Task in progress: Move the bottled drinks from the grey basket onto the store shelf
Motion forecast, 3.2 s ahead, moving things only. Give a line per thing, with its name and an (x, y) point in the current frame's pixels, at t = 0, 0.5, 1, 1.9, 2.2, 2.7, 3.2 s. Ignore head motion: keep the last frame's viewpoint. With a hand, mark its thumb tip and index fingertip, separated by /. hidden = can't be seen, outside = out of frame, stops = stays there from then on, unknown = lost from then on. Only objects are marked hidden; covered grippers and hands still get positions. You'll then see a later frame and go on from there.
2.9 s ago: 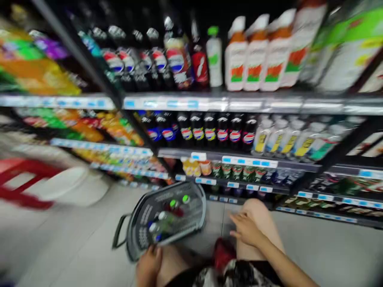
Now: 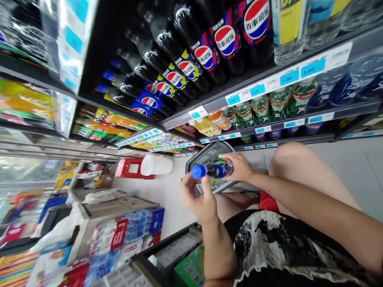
blue Pepsi bottle with bamboo label: (214, 169) (232, 178) (233, 192) (232, 172) stops
left hand: (205, 175)/(195, 173) (259, 185)/(221, 172) (237, 200)/(227, 170) (245, 172)/(230, 166) stops
right hand: (221, 177)/(219, 161) (242, 209)/(230, 184) (260, 217)/(235, 209) (237, 199)/(237, 180) (238, 198)/(237, 179) stops

